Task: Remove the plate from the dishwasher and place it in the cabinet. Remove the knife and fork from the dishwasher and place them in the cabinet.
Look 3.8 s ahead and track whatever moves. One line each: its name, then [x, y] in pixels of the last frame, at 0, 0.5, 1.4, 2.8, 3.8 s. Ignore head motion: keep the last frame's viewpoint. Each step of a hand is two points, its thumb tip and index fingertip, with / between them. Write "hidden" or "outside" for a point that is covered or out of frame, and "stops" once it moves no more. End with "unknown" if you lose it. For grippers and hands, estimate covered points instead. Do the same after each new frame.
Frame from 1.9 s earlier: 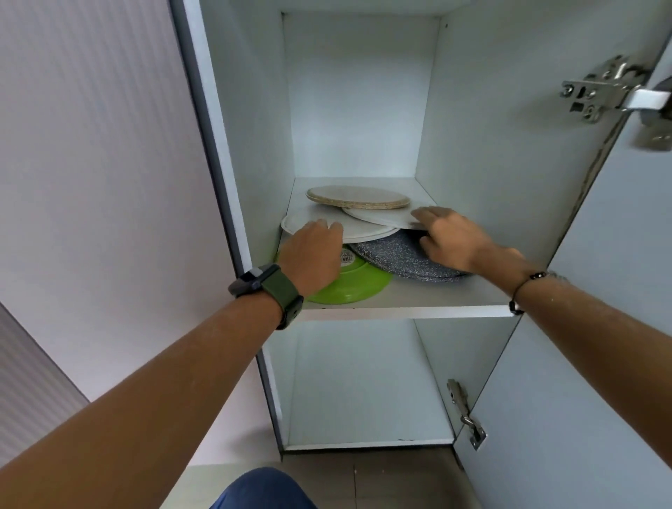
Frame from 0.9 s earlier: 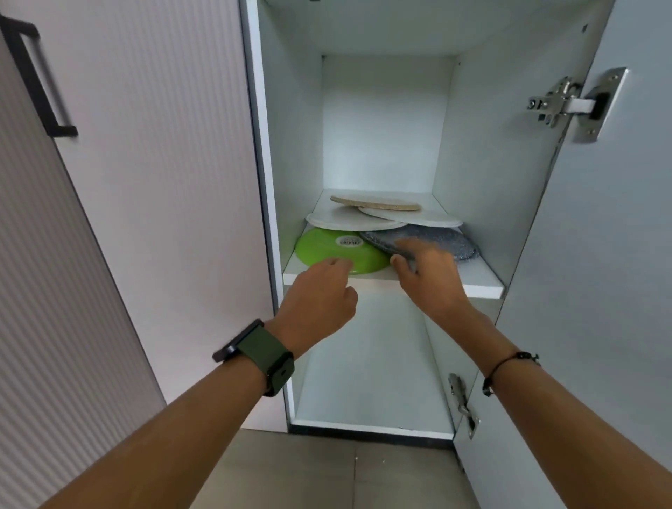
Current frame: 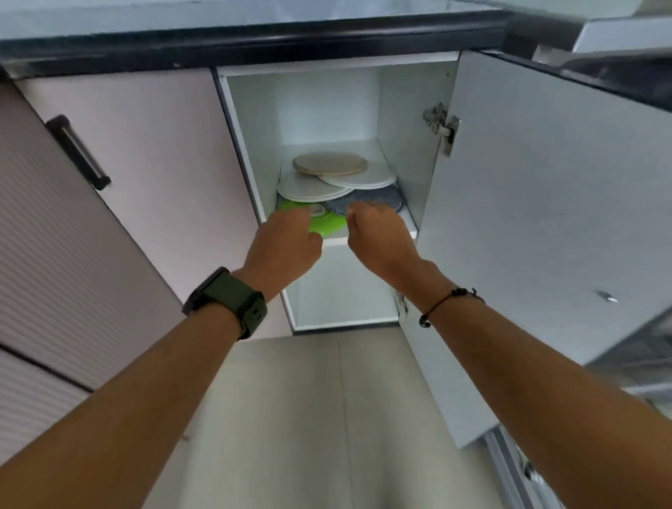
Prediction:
silver table knife: hidden hidden hidden [647, 419] outside
left hand: [310, 226]/[308, 205] outside outside outside outside
right hand: [362, 216]/[357, 223] outside outside outside/[661, 415] outside

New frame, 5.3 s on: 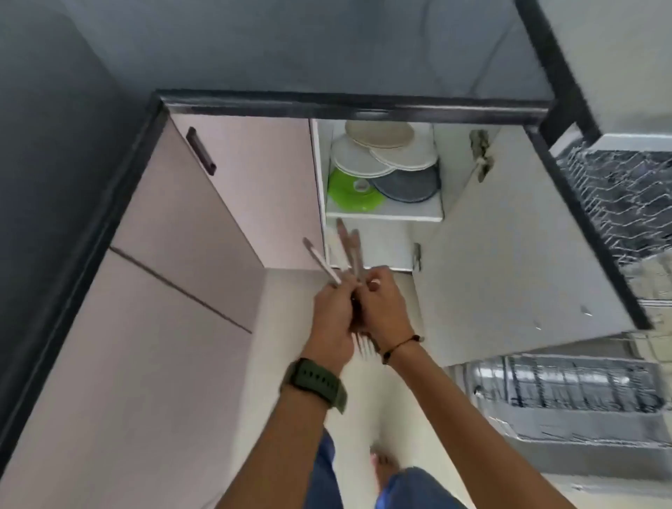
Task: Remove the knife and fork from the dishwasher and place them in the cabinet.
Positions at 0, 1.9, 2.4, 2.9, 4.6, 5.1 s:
silver fork: [358, 289] [352, 235] hidden hidden hidden hidden
silver table knife: [346, 250] [350, 260] [346, 257] [343, 253] [359, 241] hidden
silver table knife: hidden [347, 269] [343, 264] [339, 260] [343, 254] [347, 252]
silver fork: [330, 271] [343, 258] [339, 256] [336, 253] [337, 248] [342, 251]
left hand: [358, 279]/[366, 273] [351, 263]/[352, 263] unknown
right hand: [354, 277]/[360, 281] [352, 241]/[349, 242] unknown

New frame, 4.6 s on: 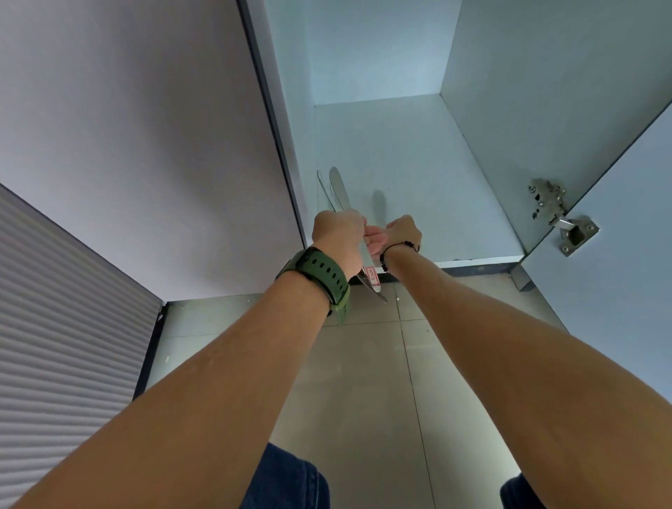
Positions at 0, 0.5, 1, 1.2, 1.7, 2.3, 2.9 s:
silver table knife: [381, 213] hidden hidden hidden hidden [375, 198] [375, 198]
silver table knife: [355, 229] [364, 222] [374, 215] [388, 212] [463, 205] [402, 203] [405, 215]
silver fork: [336, 215] [351, 221] [367, 228] [377, 225] [379, 229] [380, 239] [379, 242]

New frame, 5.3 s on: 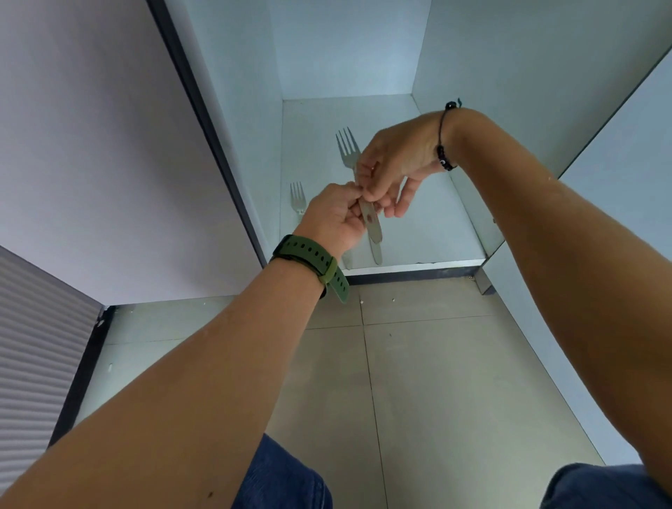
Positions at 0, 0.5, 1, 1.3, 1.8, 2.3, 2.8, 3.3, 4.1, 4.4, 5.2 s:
silver fork: hidden [390, 186] [407, 221] [406, 221] [412, 213] [412, 213] [412, 213] [412, 213] [412, 213] hidden hidden
cabinet door: [625, 178] [625, 178] [625, 178] [625, 178] [625, 178] [625, 178] [625, 178] [625, 178] outside outside outside

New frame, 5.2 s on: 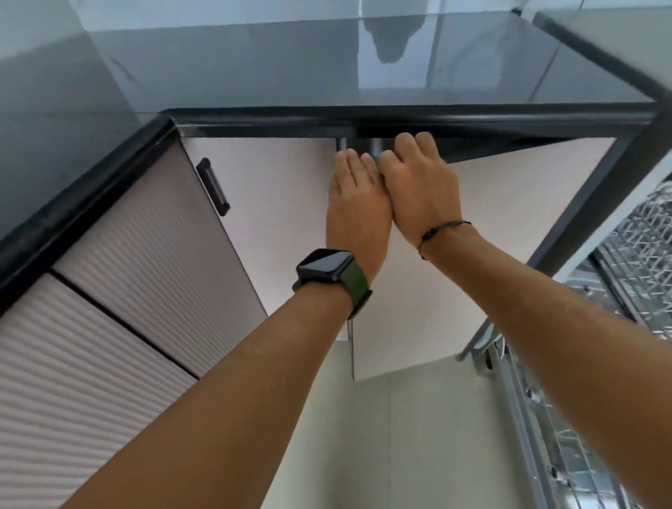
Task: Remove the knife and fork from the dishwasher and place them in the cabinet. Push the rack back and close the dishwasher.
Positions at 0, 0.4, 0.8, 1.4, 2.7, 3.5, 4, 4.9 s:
cabinet door: [462, 257] [445, 242] [451, 234] [450, 230] [449, 242] stops
upper wire dishwasher rack: [643, 252] [643, 252] [643, 252] [643, 252] [643, 252] [643, 252] [630, 257] [606, 220]
left hand: [371, 190]/[360, 144] [363, 210]/[369, 160] [365, 199]/[365, 153] [377, 203]/[366, 149] unknown
right hand: [382, 189]/[392, 182] [381, 144]/[380, 156] [420, 227]/[404, 188] [409, 237]/[408, 192] unknown

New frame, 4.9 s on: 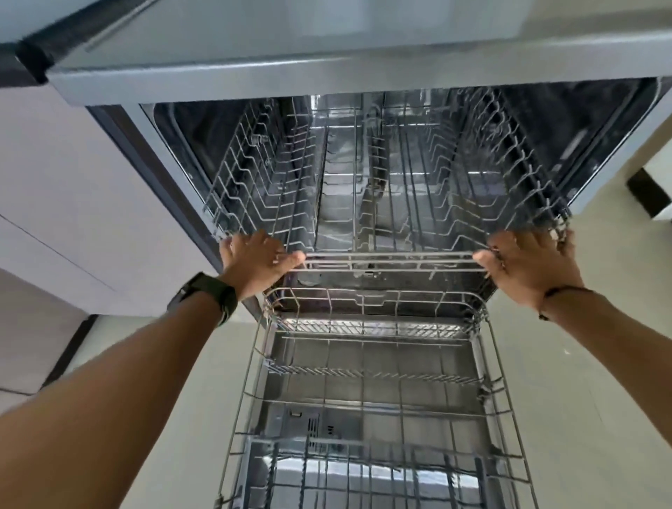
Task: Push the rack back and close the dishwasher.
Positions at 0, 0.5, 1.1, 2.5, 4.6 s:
upper wire dishwasher rack: [383, 184] [384, 174] [384, 154] hidden hidden
lower dishwasher rack with cutlery basket: [373, 409] [373, 409] [373, 409] [376, 402] [378, 246]
left hand: [308, 253]/[282, 258] [304, 212]/[281, 221] [303, 211]/[286, 220] outside [345, 295]/[337, 274]
right hand: [477, 247]/[488, 240] [460, 211]/[474, 212] [460, 209]/[479, 202] outside [428, 259]/[427, 262]

